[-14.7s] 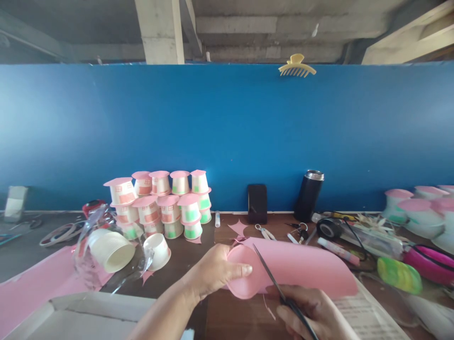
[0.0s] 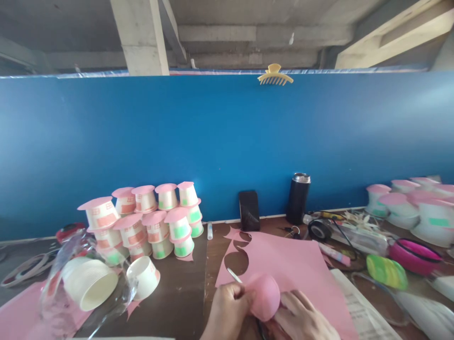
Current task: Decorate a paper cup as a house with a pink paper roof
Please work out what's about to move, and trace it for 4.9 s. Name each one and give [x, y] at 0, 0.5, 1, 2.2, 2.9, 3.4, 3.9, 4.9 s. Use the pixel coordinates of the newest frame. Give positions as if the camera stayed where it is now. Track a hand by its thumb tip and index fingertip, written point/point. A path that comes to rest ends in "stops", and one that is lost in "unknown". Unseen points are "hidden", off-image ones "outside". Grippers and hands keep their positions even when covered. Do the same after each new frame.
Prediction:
pink paper sheet: [287, 272] [282, 272] [259, 265] stops
pink paper circle: [263, 297] [264, 308] [257, 292] [248, 279] [241, 269] [246, 278] [244, 288] [249, 301]
glue tube with pink end: [333, 254] [333, 254] [333, 254] [318, 237] [284, 290] [278, 299] [276, 303] [275, 304]
left hand: [257, 291]/[253, 306] [252, 297]/[261, 300] [247, 286]/[246, 306] [240, 274]/[233, 300] [232, 264]/[226, 288] [232, 267]/[230, 270] [234, 277]/[230, 263] [244, 299]/[250, 300]

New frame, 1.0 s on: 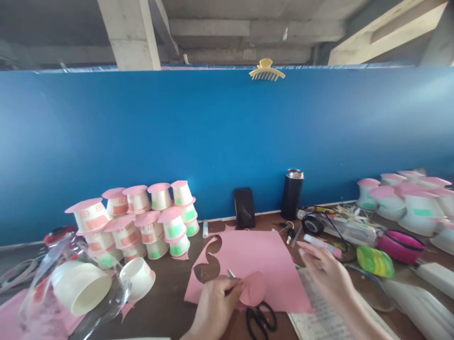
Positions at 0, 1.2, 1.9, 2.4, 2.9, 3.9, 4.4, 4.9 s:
pink paper circle: [253, 288] [243, 275] [236, 267] [240, 275] [239, 285] [245, 297] [233, 274] [232, 303]
glue tube with pink end: [323, 246] [311, 232] [278, 285] [272, 294] [270, 298] [269, 299] [273, 288] [256, 290]
left hand: [242, 283]/[242, 303] [236, 271]/[229, 297] [227, 262]/[221, 286] [227, 265]/[226, 268] [230, 274]/[226, 261] [239, 296]/[245, 296] [230, 277]/[219, 296] [231, 291]/[221, 310]
right hand: [303, 252]/[296, 245] [309, 234]/[308, 227] [265, 262]/[260, 270] [256, 270]/[256, 287] [256, 273]/[253, 291] [254, 274]/[249, 288] [266, 265]/[256, 269] [254, 282]/[249, 286]

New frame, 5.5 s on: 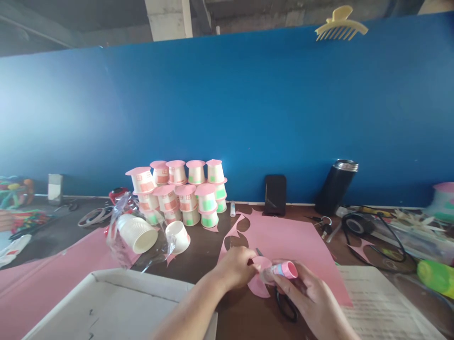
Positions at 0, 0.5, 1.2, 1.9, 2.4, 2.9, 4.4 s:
glue tube with pink end: [279, 271] [278, 275] [281, 280] [280, 281] [282, 278] [281, 274] [276, 277]
right hand: [275, 273]/[275, 275] [273, 277]/[270, 278] [277, 280]/[276, 291] [276, 282]/[271, 281] [280, 277]/[275, 280] [282, 274]/[276, 271] [274, 278]/[269, 273]

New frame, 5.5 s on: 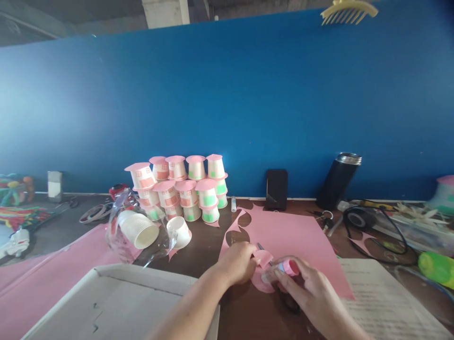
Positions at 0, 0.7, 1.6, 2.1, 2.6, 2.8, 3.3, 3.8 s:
glue tube with pink end: [281, 270] [280, 268] [279, 270] [288, 276] [289, 278] [289, 275] [286, 274] [284, 273]
right hand: [276, 269]/[276, 277] [276, 269]/[274, 269] [276, 271]/[272, 270] [284, 275]/[281, 275] [285, 274]/[286, 281] [286, 274]/[284, 273] [283, 277]/[278, 274] [279, 276]/[277, 274]

